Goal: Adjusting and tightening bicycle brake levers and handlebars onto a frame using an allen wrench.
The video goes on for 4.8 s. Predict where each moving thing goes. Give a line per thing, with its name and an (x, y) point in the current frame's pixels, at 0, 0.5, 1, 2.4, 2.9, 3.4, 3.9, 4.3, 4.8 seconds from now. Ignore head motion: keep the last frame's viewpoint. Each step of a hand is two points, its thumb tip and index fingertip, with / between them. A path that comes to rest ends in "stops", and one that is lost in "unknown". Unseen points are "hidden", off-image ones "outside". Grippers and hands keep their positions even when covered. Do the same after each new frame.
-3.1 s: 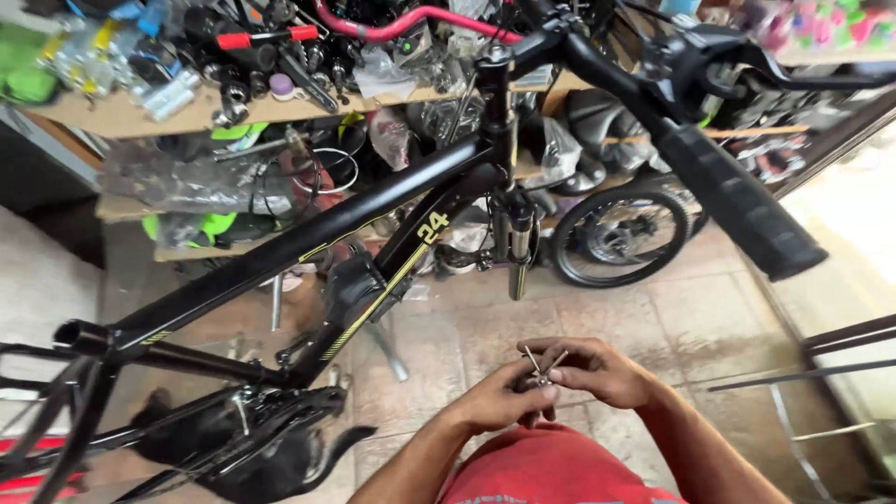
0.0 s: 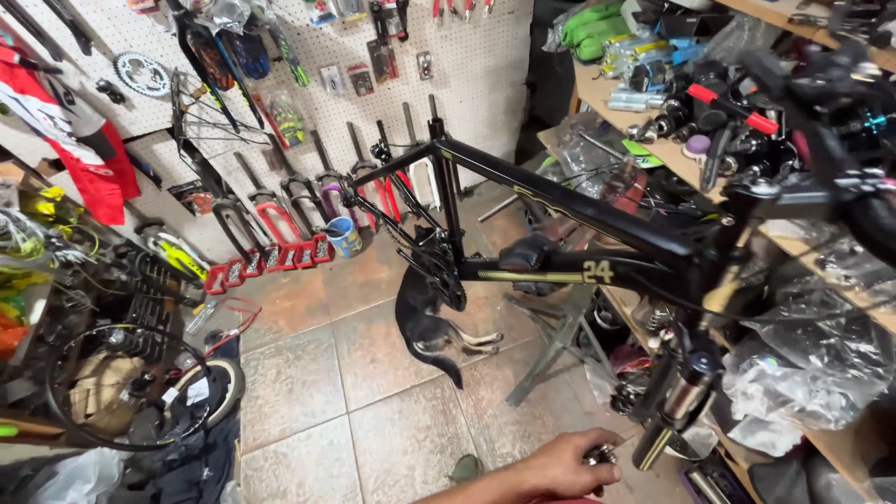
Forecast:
folding allen wrench set: (601, 455) (598, 473) (628, 431) (732, 472) (728, 475) (733, 480) stops
black bicycle handlebar: (848, 193) (848, 193) (770, 205) hidden (855, 211) outside (895, 227) outside outside
left hand: (618, 474)/(622, 442) (620, 479)/(606, 483) (653, 441)/(654, 437) (764, 479)/(746, 467) (762, 485)/(748, 476) (762, 488)/(752, 489) stops

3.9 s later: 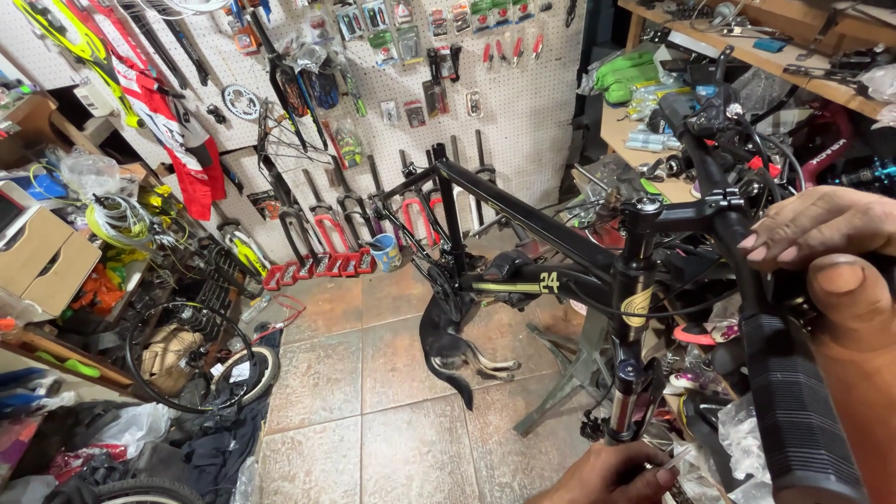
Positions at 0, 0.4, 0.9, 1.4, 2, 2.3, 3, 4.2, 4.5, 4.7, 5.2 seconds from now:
folding allen wrench set: (650, 469) (650, 469) (645, 467) (646, 470) (646, 472) (646, 470) (651, 470) outside outside outside (623, 499)
black bicycle handlebar: (721, 210) (719, 207) (722, 207) (724, 204) (725, 204) (723, 203) (729, 203) (746, 214) (763, 212) (767, 224) (725, 231)
black brake lever with shifter: (826, 269) (832, 267) (846, 268) (853, 270) (859, 273) (857, 273) (862, 276) (865, 290) (875, 306) (893, 315) (830, 330)
left hand: (673, 472)/(667, 483) (672, 470)/(667, 481) (671, 470)/(663, 480) (670, 473)/(663, 482) (667, 476)/(663, 485) (669, 475)/(664, 485) (674, 473)/(664, 484) outside outside outside outside
right hand: (833, 268)/(786, 265) (825, 272)/(783, 262) (818, 266)/(779, 259) (820, 255)/(779, 261) (811, 269)/(775, 257) (805, 272)/(772, 258) (809, 271)/(771, 266) (779, 273)/(763, 261) (795, 289)/(767, 269) (800, 295)/(778, 278) (858, 319)/(816, 299)

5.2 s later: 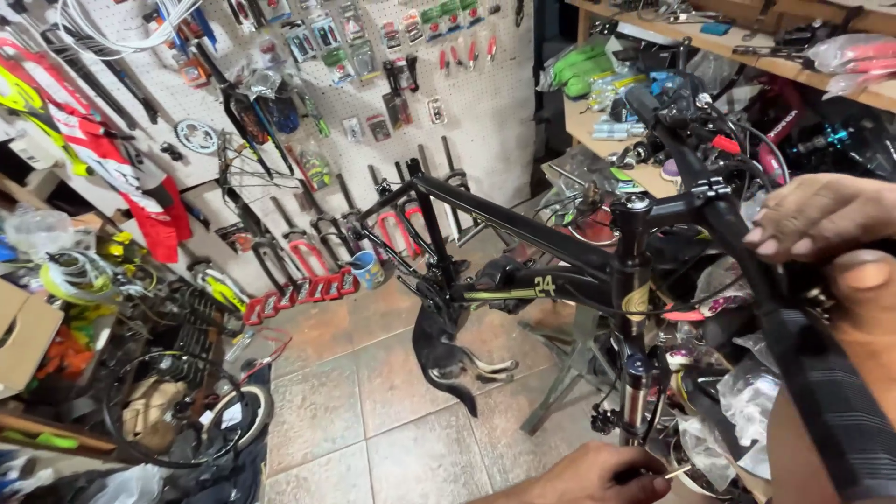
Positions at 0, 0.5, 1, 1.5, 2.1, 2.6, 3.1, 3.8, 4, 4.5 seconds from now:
folding allen wrench set: (644, 476) (588, 449) (571, 443) (575, 443) (634, 449) (678, 488) (649, 491) (587, 453) (588, 452) (592, 446)
black bicycle handlebar: (707, 199) (709, 197) (700, 201) (685, 198) (638, 180) (693, 172) (666, 179) (617, 185) stops
black brake lever with shifter: (819, 280) (820, 284) (801, 286) (792, 283) (759, 238) (777, 231) (768, 237) (723, 257) (717, 260) (711, 258)
left hand: (663, 481)/(664, 479) (604, 457)/(614, 449) (581, 455)/(592, 442) (581, 461)/(598, 439) (657, 457)/(646, 468) (707, 498)/(697, 482) (669, 500)/(665, 489) (599, 463)/(610, 458) (599, 462)/(611, 457) (603, 456)/(613, 447)
right hand: (845, 266)/(801, 252) (827, 258)/(807, 258) (807, 252)/(780, 265) (790, 252)/(760, 260) (710, 245)/(687, 225) (704, 234)/(683, 220) (697, 229)/(685, 217) (751, 246)/(708, 234) (750, 245)/(710, 233) (740, 250)/(704, 238)

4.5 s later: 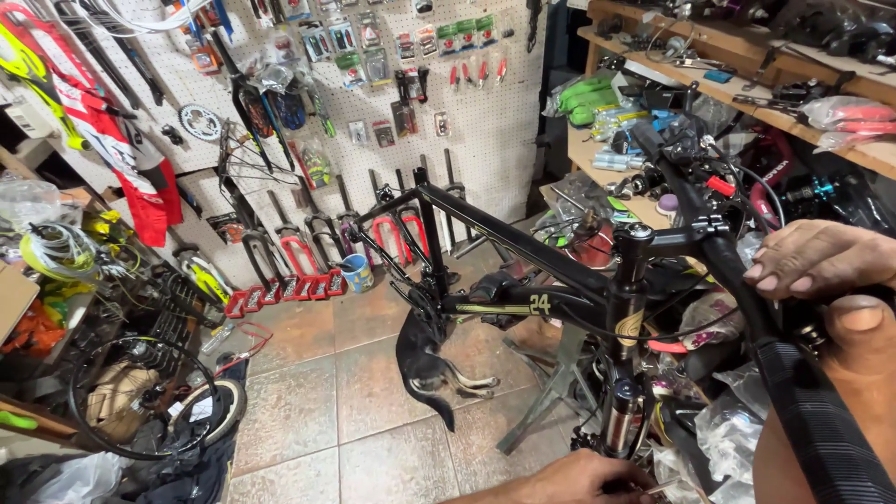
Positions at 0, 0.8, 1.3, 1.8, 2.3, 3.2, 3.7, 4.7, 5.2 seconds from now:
folding allen wrench set: (630, 487) (639, 503) (614, 480) (660, 397) (711, 402) (723, 423) (714, 413) hidden hidden
black bicycle handlebar: (710, 232) (735, 245) (703, 234) (644, 245) (645, 264) (692, 287) (755, 276) (817, 251) (846, 246)
black brake lever with shifter: (812, 316) (831, 330) (818, 319) (797, 328) (808, 330) (849, 319) (873, 311) (888, 326) outside
left hand: (644, 499)/(651, 489) outside (638, 496)/(632, 494) (665, 415)/(676, 383) (708, 412)/(744, 390) (749, 435)/(748, 411) (743, 400)/(748, 395) (714, 362)/(729, 399) (666, 371)/(682, 393)
right hand: (856, 313)/(797, 294) (873, 325)/(811, 305) (841, 324)/(786, 296) (846, 321)/(787, 303) (870, 339)/(822, 310) (857, 305)/(816, 270) (838, 322)/(780, 284) (841, 327)/(791, 305) (855, 319)/(797, 296)

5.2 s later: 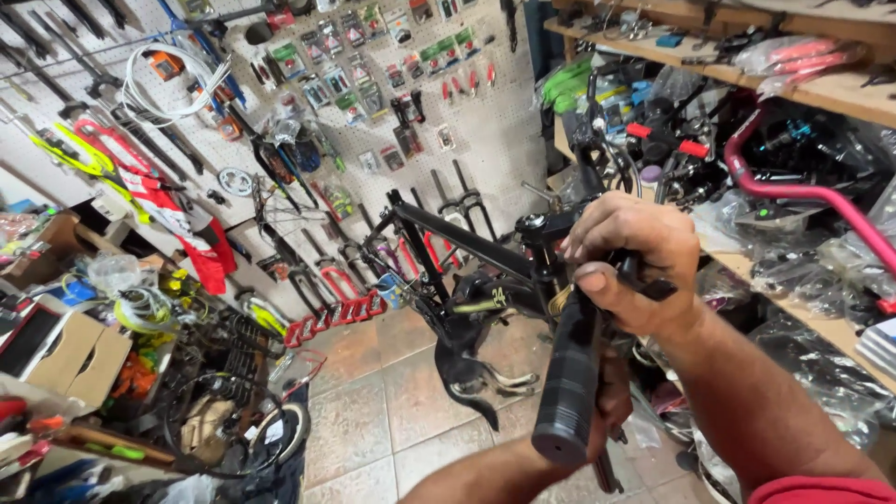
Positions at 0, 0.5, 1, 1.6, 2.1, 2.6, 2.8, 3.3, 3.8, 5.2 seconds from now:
folding allen wrench set: hidden hidden (530, 323) (514, 297) (514, 298) (508, 281) (510, 280) (501, 282) (496, 282) (465, 286)
black bicycle handlebar: (591, 217) (616, 209) (611, 210) (606, 208) (605, 205) (605, 206) (613, 205) (613, 209) (602, 215) (549, 221)
black brake lever with shifter: (640, 280) (661, 296) (673, 319) (658, 313) (653, 313) (640, 333) (644, 332) (627, 321) (623, 340) (566, 350)
left hand: (590, 343)/(603, 362) (551, 340)/(544, 334) (566, 333)/(553, 330) (548, 290)/(548, 300) (546, 295)/(540, 304) (554, 283)/(537, 290) (548, 278)/(534, 291) (542, 282)/(520, 300) (535, 280)/(518, 297) (485, 324)/(473, 280)
right hand: (583, 279)/(581, 263) (613, 283)/(599, 263) (646, 329)/(643, 279) (599, 339)/(630, 273) (586, 327)/(573, 269) (571, 327)/(589, 277) (577, 330)/(593, 268) (618, 361)/(636, 260) (583, 321)/(553, 268) (529, 340)/(528, 292)

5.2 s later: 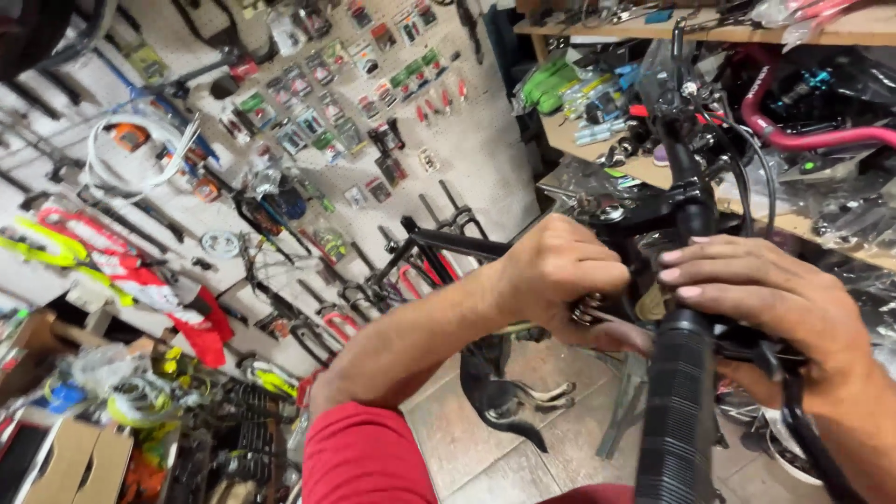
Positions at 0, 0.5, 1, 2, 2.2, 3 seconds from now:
folding allen wrench set: (591, 307) (552, 305) (541, 302) (540, 319) (512, 338) (497, 324)
black bicycle handlebar: (692, 200) (688, 202) (756, 184) (684, 206) (681, 206) (657, 204)
black brake lever with shifter: (773, 364) (678, 363) (680, 377) (659, 375) (660, 375) (665, 370)
left hand: (642, 350)/(594, 296) (533, 320)/(527, 295) (546, 318)/(550, 291) (557, 334)/(563, 313) (529, 352)/(535, 336) (514, 322)/(528, 322)
right hand: (704, 360)/(680, 297) (642, 356)/(616, 294) (648, 353)/(627, 288) (623, 352)/(604, 296) (616, 349)/(605, 295) (612, 352)/(610, 293)

